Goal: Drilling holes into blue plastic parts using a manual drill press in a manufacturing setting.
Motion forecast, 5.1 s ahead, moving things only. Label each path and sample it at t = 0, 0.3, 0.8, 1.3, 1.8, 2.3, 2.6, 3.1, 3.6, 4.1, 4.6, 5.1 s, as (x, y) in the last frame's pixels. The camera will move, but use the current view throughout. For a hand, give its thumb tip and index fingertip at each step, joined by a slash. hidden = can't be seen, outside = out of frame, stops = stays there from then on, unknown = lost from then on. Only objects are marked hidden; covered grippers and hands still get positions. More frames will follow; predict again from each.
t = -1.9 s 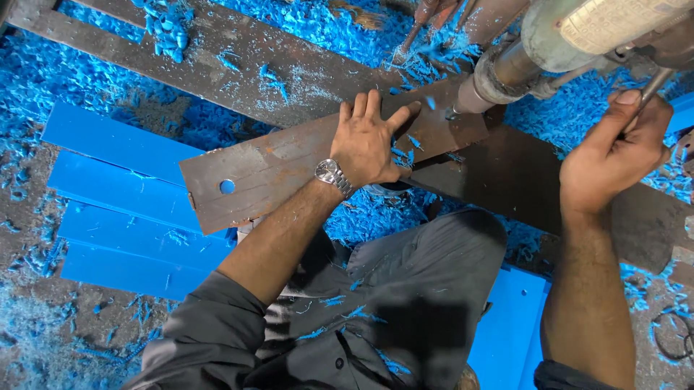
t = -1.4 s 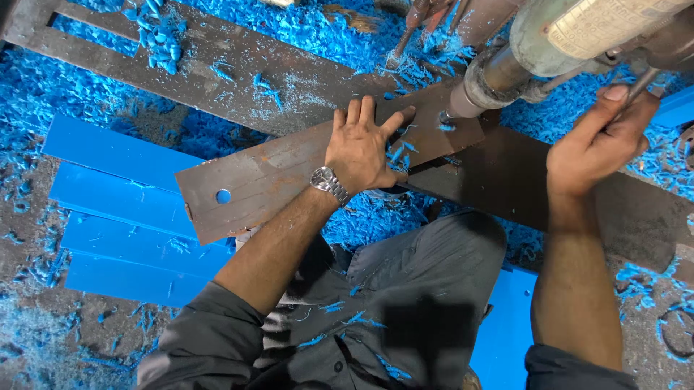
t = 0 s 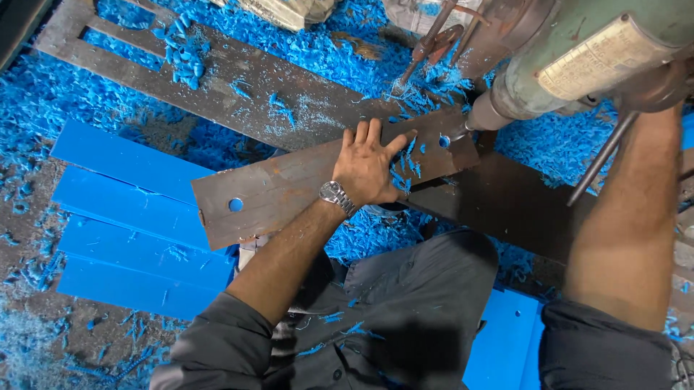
rusty metal drilling jig: (336, 177) (329, 183) (273, 244) (278, 229) (431, 296) (321, 234) (297, 210) (294, 219) (298, 218) (337, 191) (339, 184) (338, 184)
drill press feed handle: hidden (630, 106) (542, 205) (542, 205) (542, 205) (542, 205) (542, 205) (542, 205) (630, 150) (627, 134) outside (643, 200)
blue plastic strip: hidden hidden (290, 214) (294, 206) (442, 242) hidden hidden hidden hidden hidden hidden hidden
left hand: (400, 199)/(412, 132) (394, 209)/(407, 142) (362, 284)/(395, 274) (345, 323)/(362, 299) (353, 297)/(377, 296) (301, 275)/(326, 223) (289, 252)/(309, 193) (337, 245)/(346, 185) (340, 248)/(356, 187) (374, 225)/(392, 163) (408, 203)/(417, 137) (407, 203)/(418, 138)

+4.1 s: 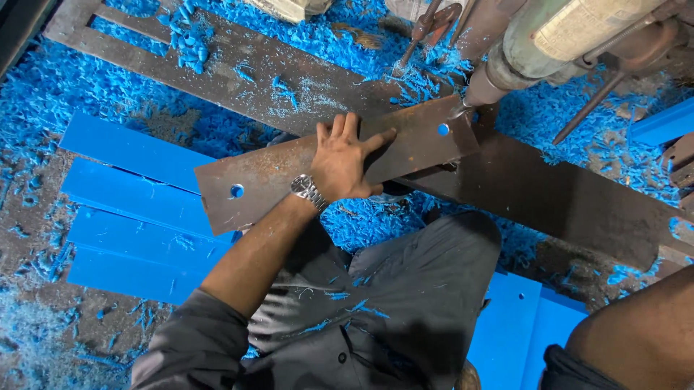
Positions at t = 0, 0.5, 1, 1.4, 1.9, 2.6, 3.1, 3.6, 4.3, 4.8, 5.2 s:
drill press feed handle: (618, 78) (676, 112) (627, 114) (618, 112) (606, 110) (605, 112) (598, 107) (594, 108) (593, 100) (590, 94) (589, 86)
left hand: (375, 196)/(391, 134) (408, 176)/(415, 108) stops
right hand: outside/(669, 231) (669, 211)/(651, 211) (546, 198)/(549, 193) (540, 195)/(538, 195) (532, 184)/(529, 191) (531, 184)/(533, 194) (524, 173)/(536, 181) (523, 163)/(537, 168) (523, 146)/(544, 147) (523, 132)/(545, 133) (528, 115)/(550, 117)

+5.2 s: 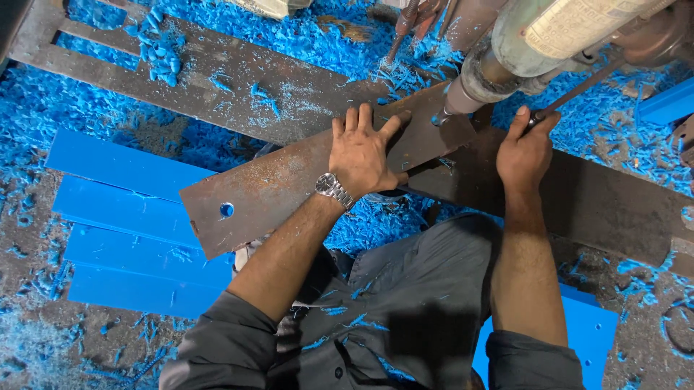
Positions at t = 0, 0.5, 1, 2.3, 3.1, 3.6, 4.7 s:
drill press feed handle: (586, 85) (593, 74) (656, 63) (650, 82) (636, 80) (632, 74) (622, 86)
right hand: (523, 108)/(546, 109) (528, 94)/(564, 88) (527, 76)/(542, 62) (621, 90)/(608, 116) (619, 89)/(605, 126) (609, 101)/(602, 122) (605, 98)/(594, 113)

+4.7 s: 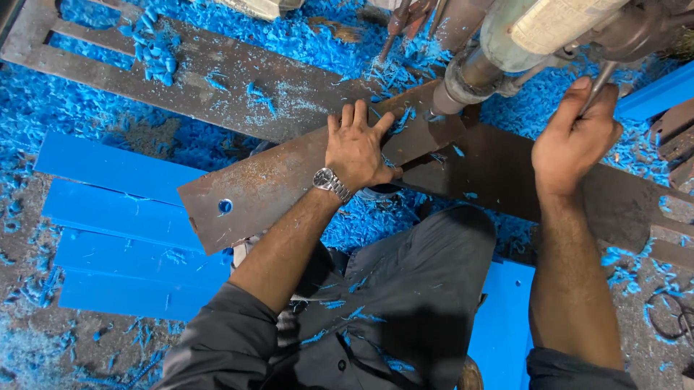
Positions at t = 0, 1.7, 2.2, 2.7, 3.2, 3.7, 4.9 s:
rusty metal drilling jig: (323, 165) (322, 157) (321, 161) (320, 168) (338, 246) (346, 281) (360, 238)
drill press feed handle: (602, 78) (647, 71) (619, 79) (604, 83) (591, 85) stops
left hand: (399, 175)/(396, 111) (395, 175)/(393, 112) (392, 180)/(390, 121) (388, 187)/(395, 125) (397, 289)/(430, 233) (400, 326)/(445, 280) (364, 278)/(378, 219)
right hand: (587, 90)/(578, 105) (643, 96)/(630, 120) unknown

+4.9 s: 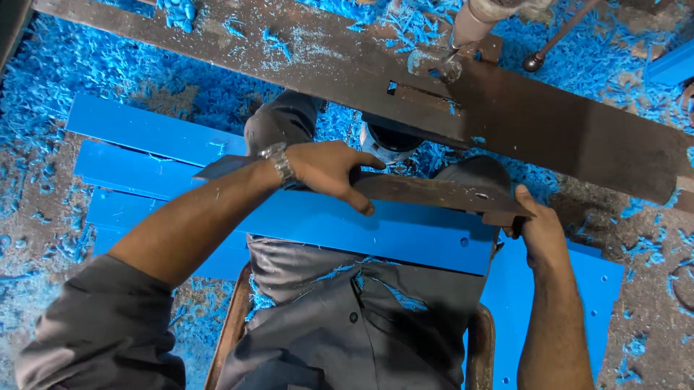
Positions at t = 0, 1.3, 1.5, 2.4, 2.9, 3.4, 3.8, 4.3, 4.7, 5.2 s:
rusty metal drilling jig: (363, 186) (362, 227) (380, 258) (385, 248) (372, 251) (358, 253) (303, 261) (297, 257) (295, 259) (315, 256)
blue plastic strip: (363, 230) (552, 303) (576, 319) (552, 307) (558, 322) hidden hidden hidden hidden hidden
blue plastic strip: (157, 132) (157, 132) (157, 132) (157, 132) (157, 132) (157, 132) (152, 142) (147, 152) (156, 159) (153, 220)
left hand: (363, 216)/(380, 165) (352, 261)/(388, 199) (374, 288)/(412, 238) (403, 282)/(420, 227) (378, 258)/(384, 210) (188, 192)/(180, 191) (241, 168)/(221, 152) (216, 169)/(158, 168) (193, 181)/(138, 179) (147, 262)/(151, 228)
right hand: (523, 188)/(506, 216) (547, 373)/(606, 342) (552, 353)/(606, 347) (546, 328)/(569, 338) (577, 315)/(608, 329) (363, 261)/(371, 219) (280, 283)/(264, 238) (279, 282)/(265, 237) (275, 285)/(264, 239) (323, 289)/(309, 222)

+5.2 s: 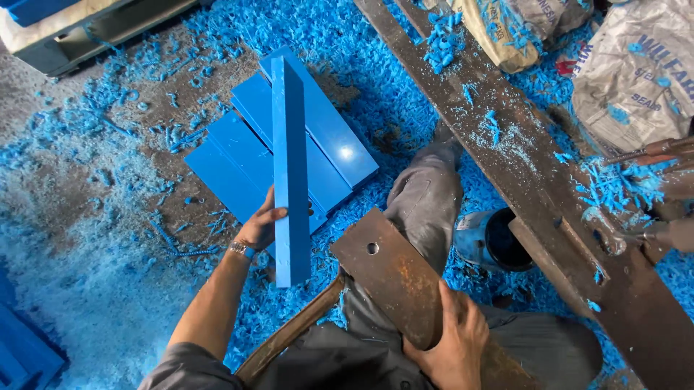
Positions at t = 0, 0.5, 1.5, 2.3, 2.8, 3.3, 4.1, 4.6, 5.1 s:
rusty metal drilling jig: (425, 305) (470, 341) outside (499, 338) (505, 332) (505, 338) (458, 294) (463, 217) (463, 220)
blue plastic strip: (291, 173) (311, 132) (470, 321) hidden hidden hidden hidden hidden hidden
left hand: (282, 208)/(288, 180) (312, 183)/(304, 122) (467, 297)/(484, 258) (404, 243)/(406, 209) (413, 253)/(413, 211) (435, 281)/(439, 228) (460, 337)/(528, 314) (449, 256)/(506, 215) (450, 259)/(506, 218)

